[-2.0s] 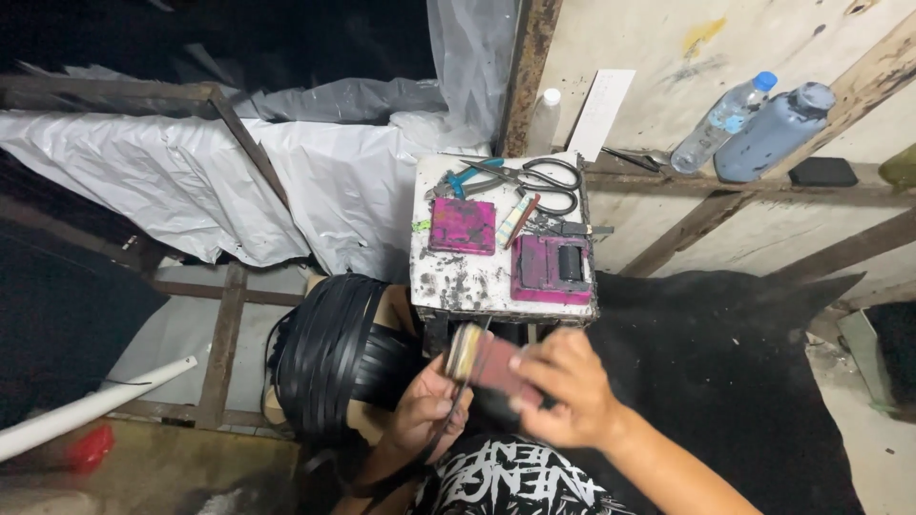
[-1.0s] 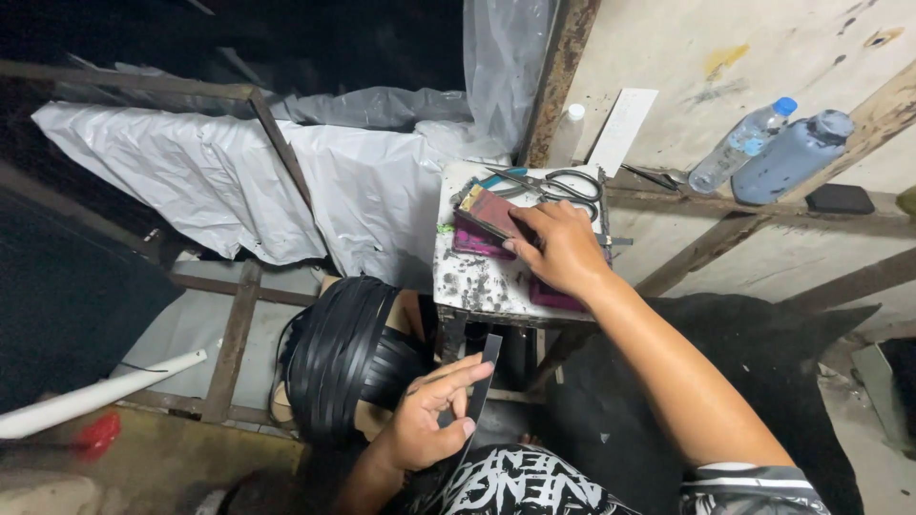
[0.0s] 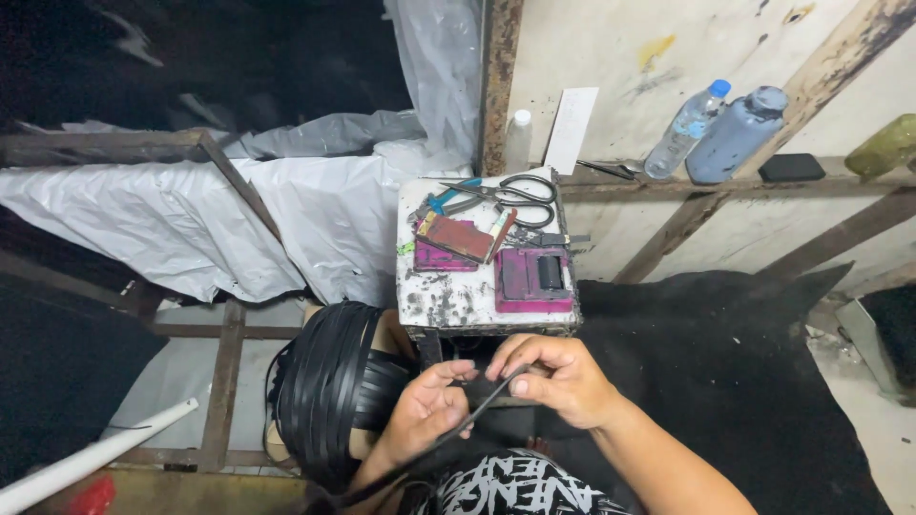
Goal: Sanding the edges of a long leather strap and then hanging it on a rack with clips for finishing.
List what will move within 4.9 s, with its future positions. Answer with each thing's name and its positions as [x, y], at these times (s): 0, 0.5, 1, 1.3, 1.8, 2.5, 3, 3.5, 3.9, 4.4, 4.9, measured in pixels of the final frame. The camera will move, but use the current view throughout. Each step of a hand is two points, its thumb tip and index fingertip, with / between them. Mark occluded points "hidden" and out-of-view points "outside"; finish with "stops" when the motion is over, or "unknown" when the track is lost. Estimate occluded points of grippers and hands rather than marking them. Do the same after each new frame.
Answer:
long black leather strap: [461, 426] [470, 393] [468, 420] [429, 389] [464, 455] [510, 426] [518, 372] [515, 304] [539, 341] [470, 305] [460, 299]
left hand: [459, 414]/[469, 369] [330, 465]/[326, 451] [478, 435]/[461, 452] [387, 352]/[398, 375] [352, 387]/[327, 346] [510, 435]/[510, 426] [487, 377]/[484, 368] [474, 325]/[467, 298] [527, 337]/[519, 341] [502, 316]/[504, 291] [497, 319]/[503, 293]
right hand: [514, 386]/[506, 378] [561, 376]/[553, 362] [467, 434]/[465, 416] [493, 443]/[493, 462] [536, 464]/[543, 471] [534, 434]/[543, 439] [578, 376]/[583, 384] [616, 310]/[618, 320] [603, 291]/[600, 296] [551, 300]/[542, 247] [549, 302]/[538, 252]

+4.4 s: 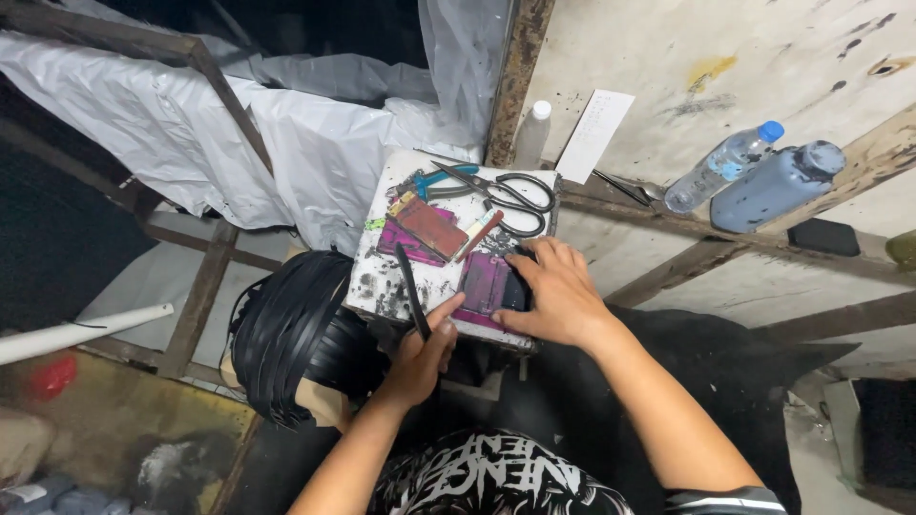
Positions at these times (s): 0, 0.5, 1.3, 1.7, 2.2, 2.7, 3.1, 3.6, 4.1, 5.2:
long black leather strap: [417, 303] [411, 292] [464, 305] [489, 337] [475, 339] [347, 287] [391, 324] [450, 346] [451, 349] [468, 255]
left hand: [446, 324]/[459, 297] [442, 325]/[459, 298] [471, 337]/[492, 299] [454, 326]/[471, 293] [447, 322]/[454, 276] [398, 328]/[424, 297] [416, 333]/[425, 308] [419, 349]/[407, 298] [430, 359]/[428, 294] [421, 274]/[422, 261]
right hand: [502, 321]/[510, 261] [500, 322]/[507, 265] [499, 320]/[515, 268] [497, 320]/[505, 263] [504, 320]/[514, 248] [525, 318]/[516, 290] [535, 330]/[533, 305] [565, 330]/[559, 312] [529, 353]/[516, 327] [524, 280]/[529, 277]

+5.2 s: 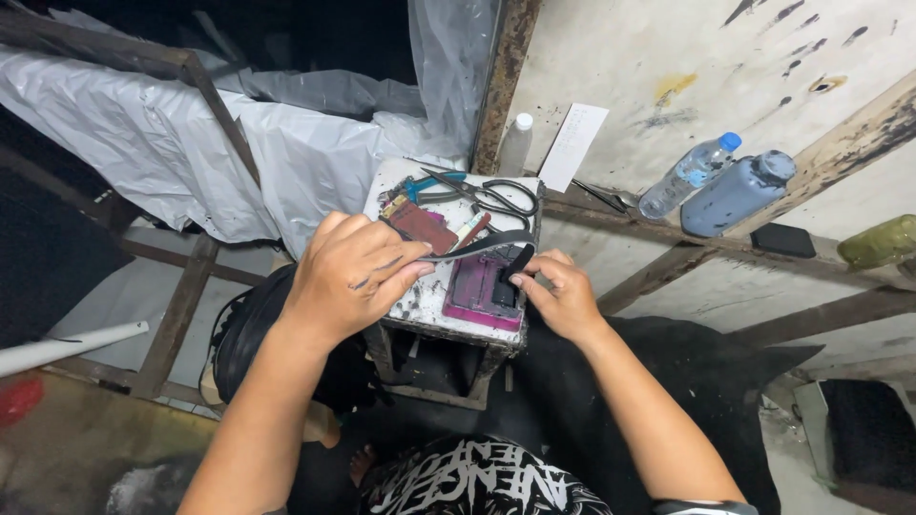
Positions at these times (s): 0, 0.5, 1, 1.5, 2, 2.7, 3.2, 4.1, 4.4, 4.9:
long black leather strap: [465, 250] [455, 256] [429, 244] [402, 258] [405, 272] [381, 275] [381, 276] [507, 280] [512, 282] [529, 288]
left hand: [427, 261]/[428, 251] [421, 257]/[419, 247] [375, 247]/[374, 237] [335, 258]/[327, 246] [366, 280]/[368, 252] [481, 279]/[482, 278] [487, 279]/[486, 281] stops
right hand: [516, 278]/[521, 274] [511, 279]/[516, 279] [510, 276]/[509, 273] [504, 279]/[496, 272] [501, 282]/[508, 287] [504, 278]/[513, 288] [518, 280]/[526, 290] [571, 294]/[576, 301] [596, 300]/[601, 307] [637, 315]/[645, 323]

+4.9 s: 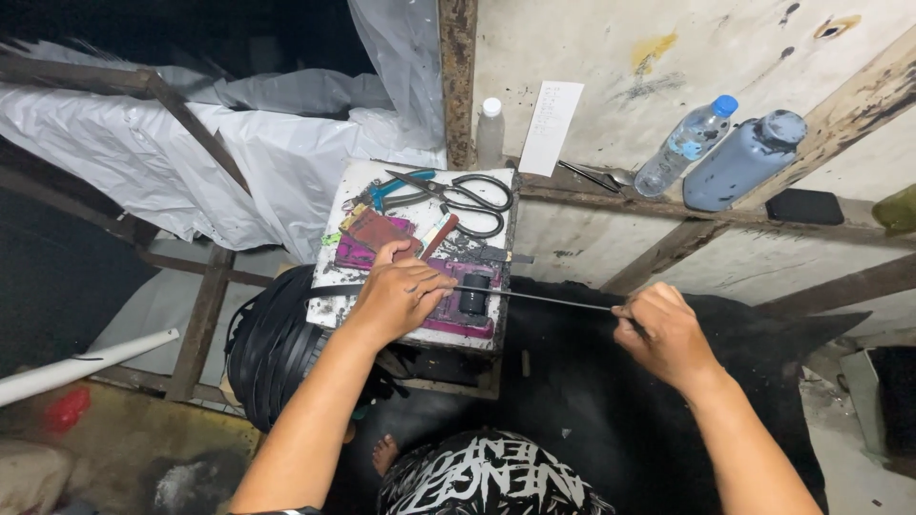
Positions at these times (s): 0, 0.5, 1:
long black leather strap: [494, 292] [508, 296] [535, 301]
right hand: [614, 314]/[623, 321] [691, 332]/[693, 336] [763, 357]/[760, 357]

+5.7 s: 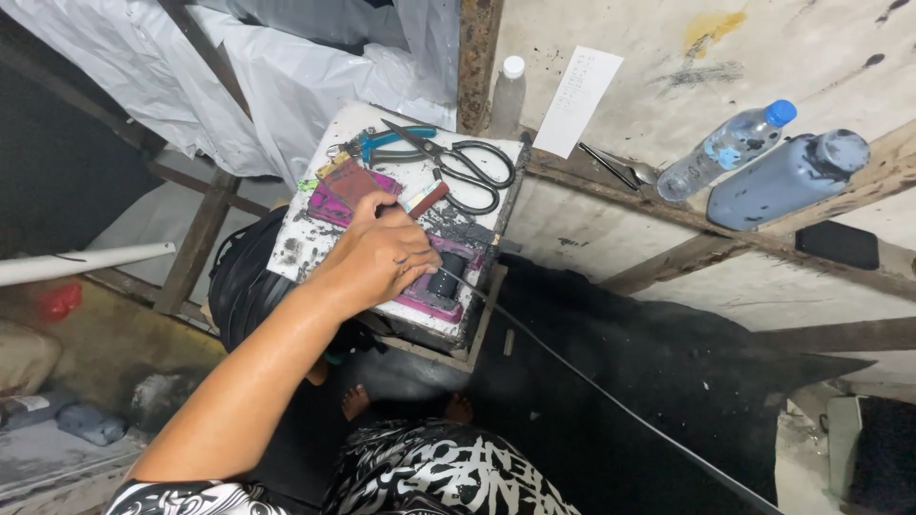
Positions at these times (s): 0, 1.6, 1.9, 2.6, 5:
long black leather strap: [601, 391] [606, 463] [624, 506] outside outside
left hand: [433, 264]/[433, 262] [449, 266]/[453, 263] [501, 285]/[496, 280] [746, 303]/[701, 298] unknown

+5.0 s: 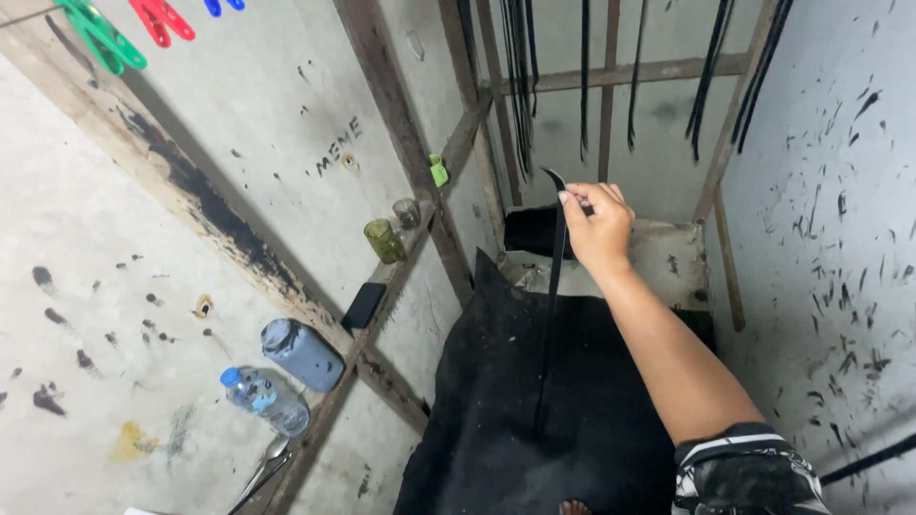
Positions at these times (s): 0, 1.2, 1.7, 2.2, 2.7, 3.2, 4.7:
long black leather strap: [551, 315] [599, 88] [605, 34] outside outside outside outside
right hand: [564, 194]/[567, 191] [611, 12]/[613, 8] outside outside outside outside outside

